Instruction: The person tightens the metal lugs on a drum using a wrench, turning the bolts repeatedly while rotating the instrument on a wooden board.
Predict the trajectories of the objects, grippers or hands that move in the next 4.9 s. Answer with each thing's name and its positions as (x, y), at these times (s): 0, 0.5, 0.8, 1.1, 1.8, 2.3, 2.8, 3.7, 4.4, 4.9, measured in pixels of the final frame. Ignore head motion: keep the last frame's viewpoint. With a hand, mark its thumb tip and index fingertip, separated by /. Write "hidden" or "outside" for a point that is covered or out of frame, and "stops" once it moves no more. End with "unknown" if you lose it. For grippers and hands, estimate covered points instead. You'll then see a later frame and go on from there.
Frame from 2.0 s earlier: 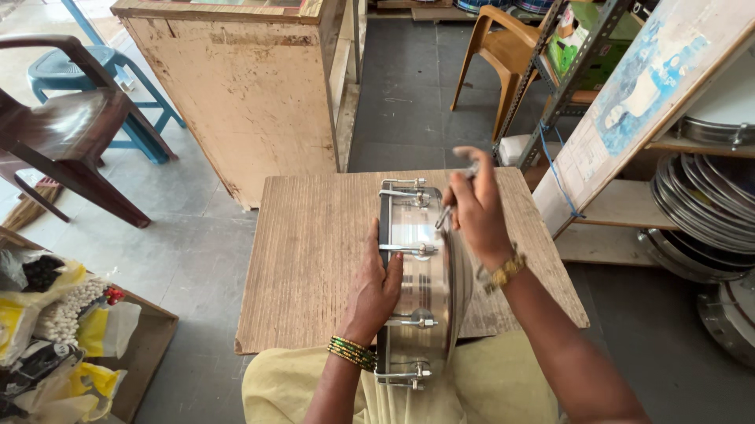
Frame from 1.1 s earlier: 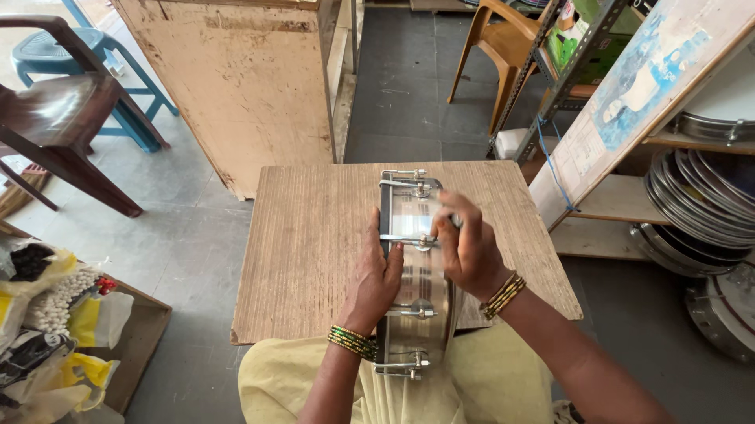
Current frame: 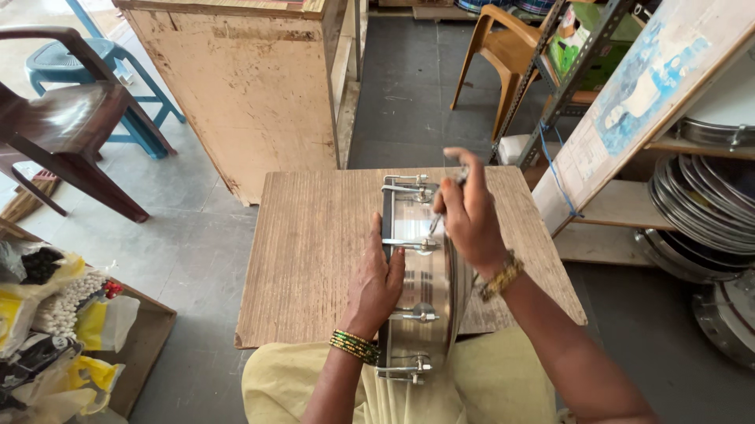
steel drum with lugs: (421, 279) (421, 276) (422, 280) (422, 281) (420, 278) (421, 278) (420, 278) (422, 293) (433, 252) (407, 236)
metal wrench: (446, 204) (439, 200) (453, 211) (450, 233) (445, 230) (435, 206) (445, 221) (441, 232) hidden hidden
left hand: (401, 251)/(370, 213) (401, 251)/(372, 215) (403, 252)/(373, 216) (402, 255)/(372, 216) (408, 251)/(371, 216) (406, 252)/(376, 219) (405, 252)/(378, 218) (405, 243)/(363, 212) (428, 268)/(391, 229) (419, 270)/(386, 227)
right hand: (443, 180)/(444, 155) (431, 183)/(430, 164) (447, 195)/(447, 173) (446, 219)/(451, 196) (444, 219)/(448, 195) (431, 180)/(424, 168) (441, 209)/(443, 183) (436, 224)/(438, 192) (412, 263)/(413, 241) (378, 265)/(376, 256)

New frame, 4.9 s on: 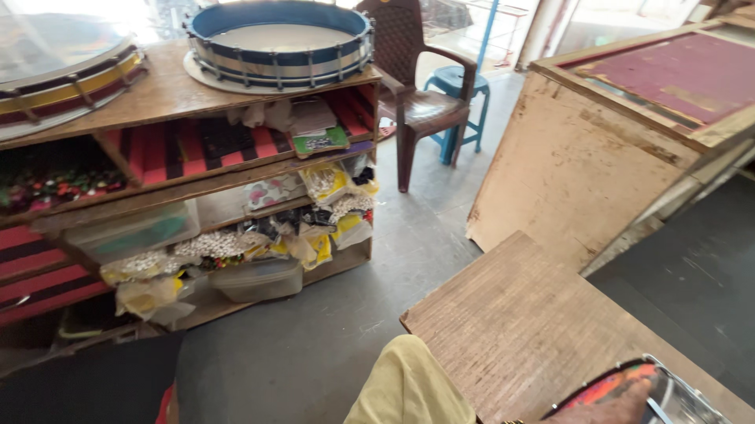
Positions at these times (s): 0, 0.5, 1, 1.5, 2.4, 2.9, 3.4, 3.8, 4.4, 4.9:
steel drum with lugs: (655, 403) outside outside outside outside outside outside outside outside outside
metal wrench: hidden hidden hidden hidden outside outside (728, 419) outside outside (745, 418)
left hand: outside/(633, 372) outside/(647, 385) outside/(620, 387) (588, 418)/(584, 361) (630, 398)/(623, 363) (627, 399)/(627, 352) (620, 399)/(623, 354) (624, 399)/(626, 352) stops
right hand: (581, 392)/(584, 385) (602, 421)/(599, 421) outside outside outside outside outside outside outside outside

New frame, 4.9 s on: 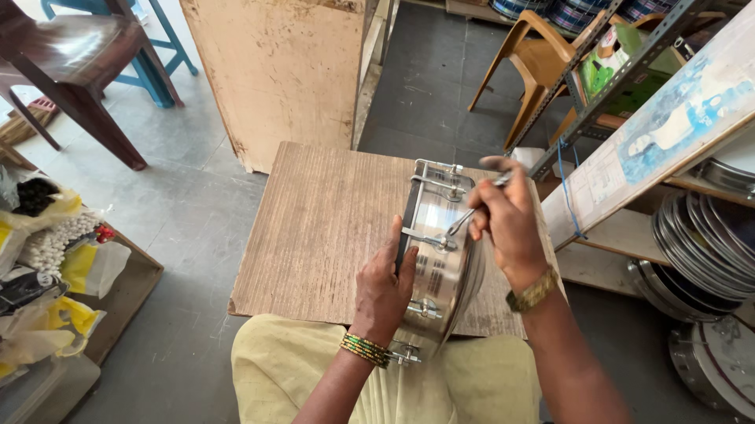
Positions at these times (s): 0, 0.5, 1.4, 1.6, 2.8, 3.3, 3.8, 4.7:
metal wrench: (477, 205) (473, 212) (489, 218) (464, 256) (491, 237) (480, 210) (465, 227) (492, 210)
right hand: (484, 178)/(482, 163) (476, 190)/(473, 174) (493, 205)/(501, 184) (459, 247)/(468, 237) (487, 234)/(495, 218) (485, 186)/(483, 170) (466, 214)/(471, 189) (493, 196)/(503, 170)

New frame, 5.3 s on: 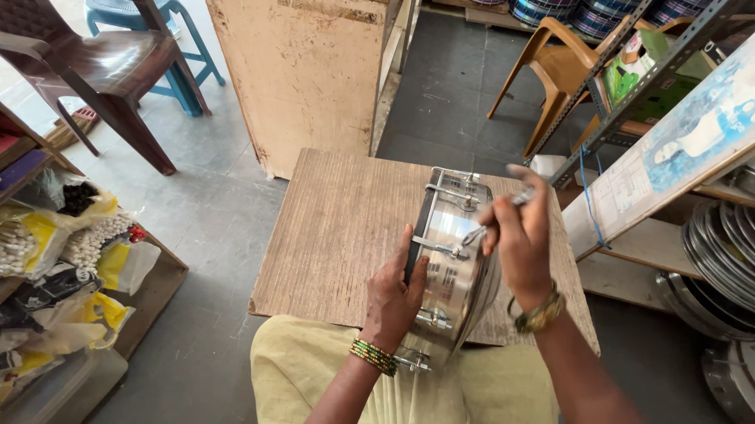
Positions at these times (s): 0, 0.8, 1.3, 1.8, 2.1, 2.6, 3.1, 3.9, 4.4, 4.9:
metal wrench: (495, 219) (503, 264) (499, 221) (484, 227) (496, 270) (505, 232) (481, 221) (484, 223) (481, 222) (476, 257)
right hand: (501, 200)/(507, 175) (501, 258)/(510, 246) (508, 201)/(513, 179) (486, 205)/(488, 186) (487, 263)/(493, 254) (510, 220)/(522, 193) (481, 200)/(477, 180) (488, 202)/(488, 178) (481, 204)/(479, 187) (467, 249)/(478, 227)

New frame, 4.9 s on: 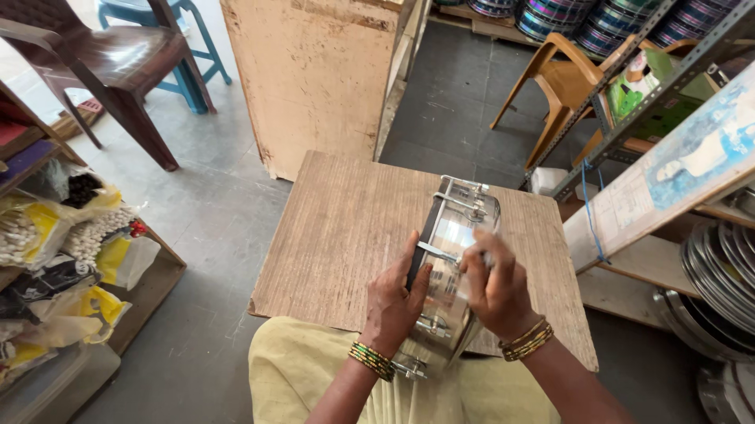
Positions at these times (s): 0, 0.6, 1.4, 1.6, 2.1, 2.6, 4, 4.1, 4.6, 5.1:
steel drum with lugs: (451, 276) (451, 277) (451, 273) (451, 273) (455, 279) (447, 275) (456, 309) (456, 308) (457, 305) (451, 300)
metal wrench: (478, 261) (483, 256) (476, 258) (484, 232) (480, 223) (480, 243) (484, 370) (486, 372) (517, 367) (514, 294)
left hand: (429, 266)/(415, 227) (427, 267)/(411, 229) (428, 265)/(414, 231) (430, 262)/(415, 229) (430, 261)/(415, 228) (430, 254)/(417, 222) (431, 300)/(409, 255) stops
right hand: (470, 254)/(481, 233) (483, 246)/(492, 223) (473, 255)/(482, 237) (482, 221)/(489, 198) (479, 198)/(476, 179) (477, 226)/(482, 210) (479, 367)/(487, 360) (480, 370)/(487, 363) (520, 366)/(544, 358) (513, 292)/(523, 275)

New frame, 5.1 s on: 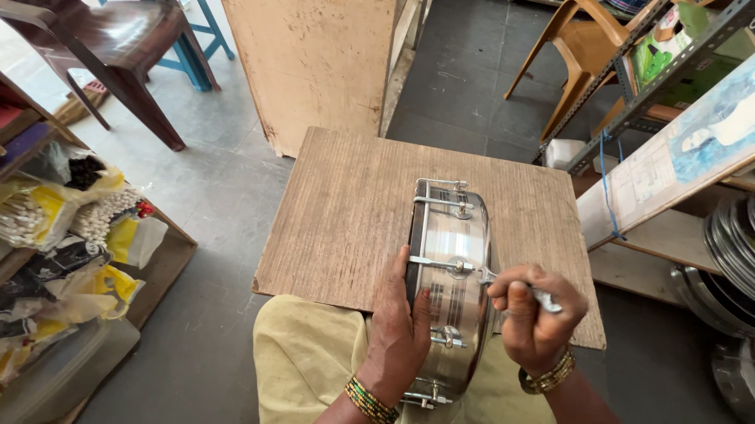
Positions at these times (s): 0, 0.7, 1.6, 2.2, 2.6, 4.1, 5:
steel drum with lugs: (451, 292) (448, 289) (456, 292) (457, 293) (454, 296) (458, 294) (461, 304)
metal wrench: (519, 289) (502, 272) (498, 244) (495, 255) (514, 266) (496, 302) (501, 250)
left hand: (425, 290)/(400, 245) (426, 300)/(400, 250) (427, 309)/(403, 260) (428, 309)/(404, 260) (429, 303)/(403, 253) (431, 311)/(408, 258) (429, 317)/(411, 262)
right hand: (518, 285)/(531, 268) (492, 265)/(499, 246) (494, 229)/(494, 207) (490, 243)/(493, 217) (515, 262)/(531, 232) (487, 296)/(492, 285) (505, 225)/(503, 203)

